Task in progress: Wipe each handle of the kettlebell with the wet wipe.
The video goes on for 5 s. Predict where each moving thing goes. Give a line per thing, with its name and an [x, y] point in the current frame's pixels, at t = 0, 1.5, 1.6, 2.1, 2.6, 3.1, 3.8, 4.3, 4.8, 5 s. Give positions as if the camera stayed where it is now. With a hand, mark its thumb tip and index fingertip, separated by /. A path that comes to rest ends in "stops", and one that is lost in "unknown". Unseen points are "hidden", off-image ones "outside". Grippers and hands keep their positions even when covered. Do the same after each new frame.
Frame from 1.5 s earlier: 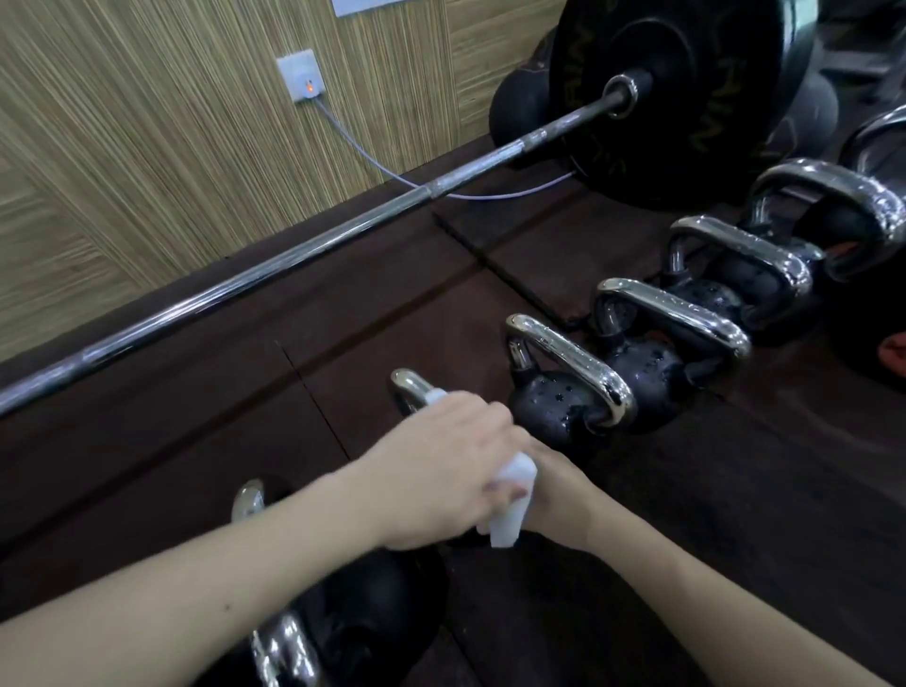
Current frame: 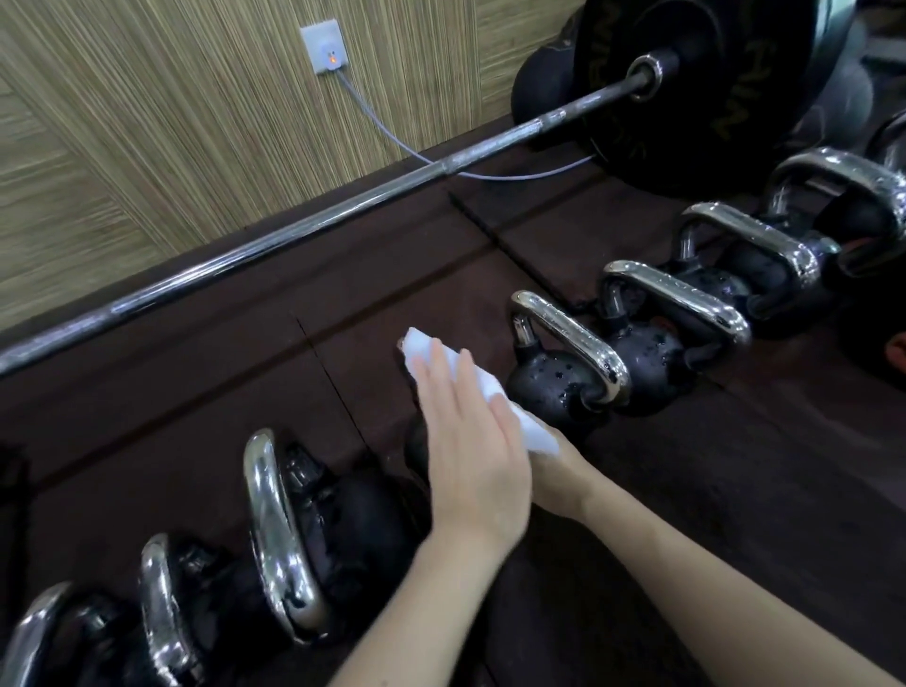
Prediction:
white wet wipe: [484, 387] [495, 396] [454, 377] [449, 275] [584, 322] [575, 323] [562, 325] [570, 339] [620, 383] [641, 401]
left hand: [488, 396]/[457, 353] [490, 397]/[458, 389] [459, 373]/[420, 372] [437, 282]/[449, 283] [615, 360]/[615, 319] [608, 331]/[587, 350] [558, 308]/[548, 323] [564, 324]/[566, 328] [597, 324]/[592, 335] [618, 402]/[612, 388]
right hand: [479, 461]/[477, 419] [480, 455]/[485, 454] [477, 465]/[479, 411] [486, 493]/[500, 402] [557, 436]/[602, 439] [561, 424]/[583, 384] [562, 424]/[586, 387] [563, 423]/[587, 388] [565, 420]/[585, 385] [573, 415]/[588, 397]

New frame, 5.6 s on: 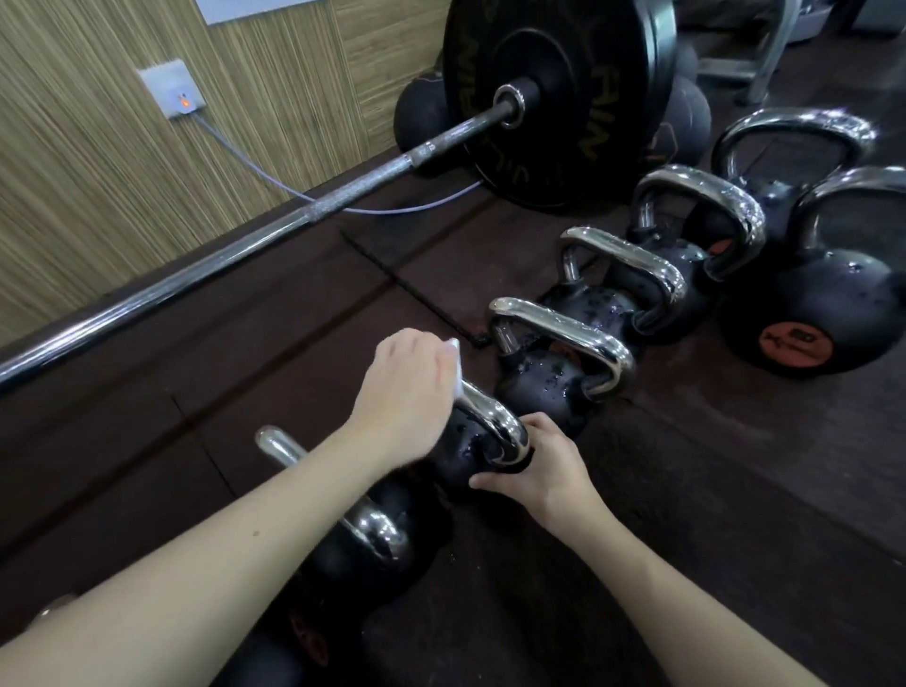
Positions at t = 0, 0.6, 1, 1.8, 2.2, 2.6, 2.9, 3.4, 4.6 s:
white wet wipe: [456, 368] [520, 450] [417, 362] [494, 405] [421, 342] [480, 257] [581, 334] [636, 357] [557, 299]
left hand: [449, 354]/[449, 379] [523, 412]/[499, 421] [409, 340]/[429, 370] [484, 384]/[475, 399] [401, 331]/[426, 363] [465, 244]/[476, 286] [571, 314]/[557, 338] [648, 379]/[636, 370] [554, 281]/[543, 318]
right hand: [470, 483]/[493, 432] [473, 476]/[490, 445] [469, 484]/[489, 434] [471, 484]/[501, 462] [482, 495]/[496, 457] [574, 434]/[595, 386] [564, 421]/[583, 400] [574, 410]/[580, 394] [564, 422]/[582, 366]

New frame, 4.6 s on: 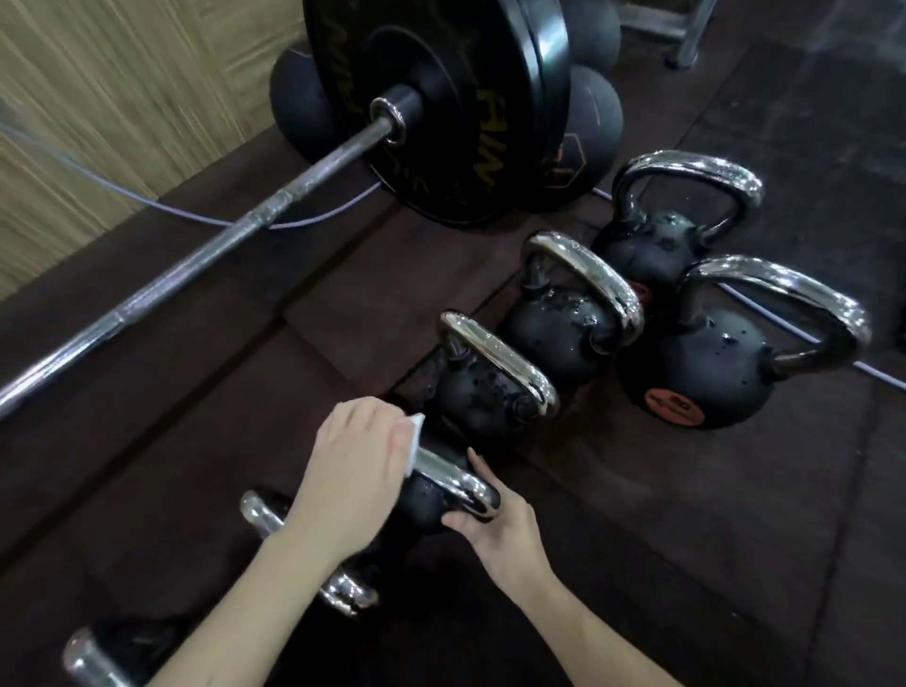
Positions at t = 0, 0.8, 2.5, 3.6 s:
white wet wipe: [413, 442] [430, 451] [474, 497] [514, 346]
left hand: [407, 426]/[400, 461] [413, 440]/[408, 462] [465, 477]/[460, 467] [516, 346]/[519, 335]
right hand: [444, 525]/[467, 454] [443, 523]/[467, 456] [459, 514]/[460, 464] [499, 448]/[515, 356]

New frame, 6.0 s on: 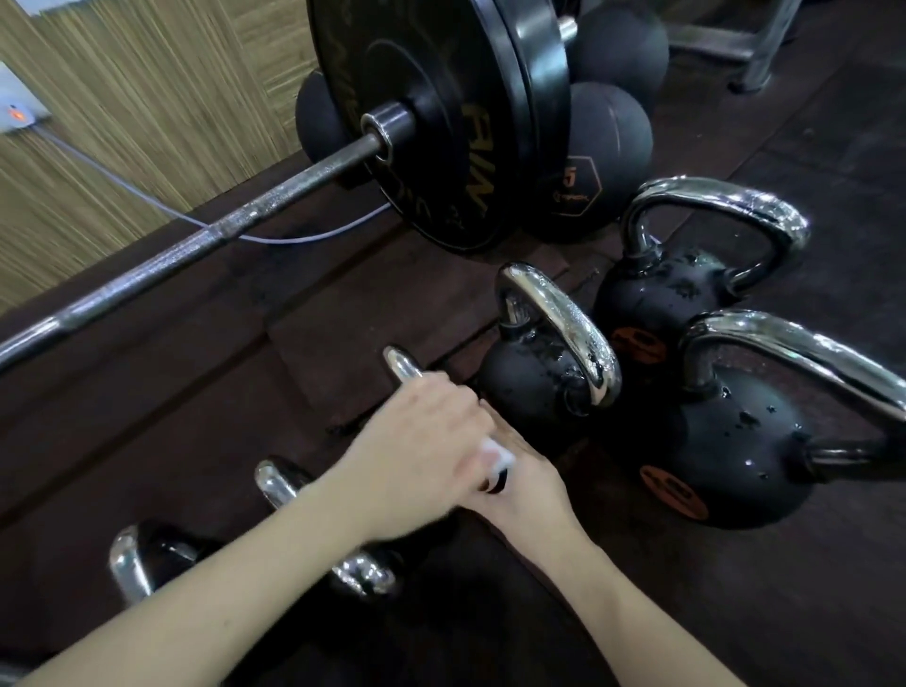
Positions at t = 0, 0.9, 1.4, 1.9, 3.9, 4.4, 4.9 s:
white wet wipe: [497, 456] [495, 467] [426, 322] [599, 335] hidden [523, 295] [618, 401]
left hand: [486, 444]/[467, 454] [481, 456]/[483, 443] [412, 285]/[406, 333] [599, 393]/[620, 353] unknown
right hand: [455, 488]/[473, 413] [461, 466]/[479, 405] [470, 504]/[488, 429] [550, 434]/[590, 370] unknown

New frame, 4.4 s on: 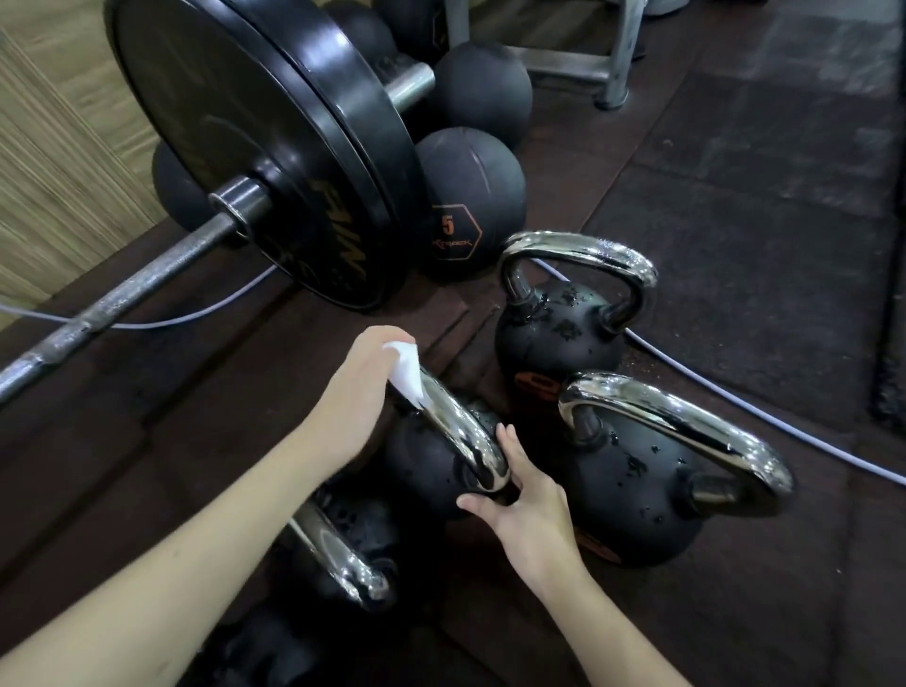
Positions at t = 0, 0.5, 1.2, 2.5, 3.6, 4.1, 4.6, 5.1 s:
white wet wipe: [405, 371] [502, 489] [475, 434] [713, 469] [608, 434] [584, 417] [563, 403] [589, 414]
left hand: [392, 416]/[377, 408] [498, 426]/[466, 448] [486, 470]/[488, 426] [719, 463]/[734, 412] [611, 353]/[601, 395] [802, 460]/[737, 469] [551, 342]/[578, 379] [804, 460]/[727, 462]
right hand: [458, 507]/[497, 425] [467, 499]/[485, 449] [469, 494]/[498, 426] [779, 623]/[773, 491] [673, 547]/[695, 480] [692, 540]/[699, 521] [680, 542]/[722, 444] [690, 527]/[684, 483]

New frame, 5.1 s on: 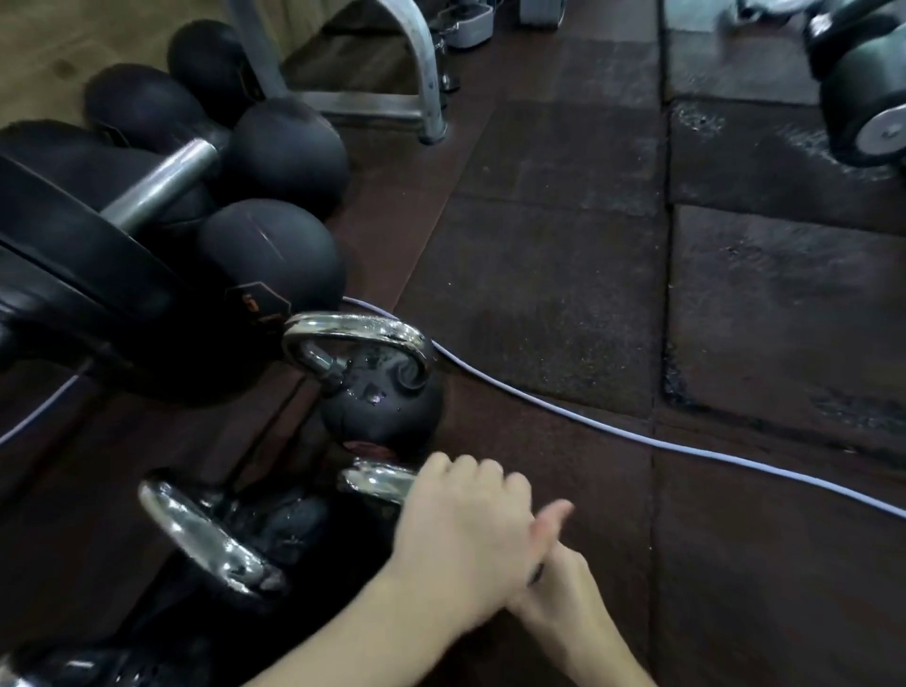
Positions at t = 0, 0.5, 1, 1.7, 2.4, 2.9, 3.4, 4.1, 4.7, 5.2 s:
white wet wipe: [362, 503] [376, 519] [336, 457] [287, 383] [374, 338] [392, 347] [324, 336] [316, 339] [369, 361] [288, 329]
left hand: [543, 500]/[488, 517] [374, 455]/[373, 484] [552, 503]/[515, 531] [254, 326]/[258, 374] [378, 334]/[363, 316] [404, 317]/[376, 331] [305, 292]/[321, 330] [297, 307]/[329, 320] [440, 337]/[427, 343] [283, 304]/[324, 325]
right hand: [485, 578]/[492, 524] [476, 606]/[494, 532] [490, 588]/[494, 548] [517, 527]/[510, 490] [398, 432]/[406, 384] [401, 431]/[416, 379] [399, 427]/[419, 375] [406, 430]/[426, 383] [401, 416]/[415, 395] [398, 429]/[413, 382]

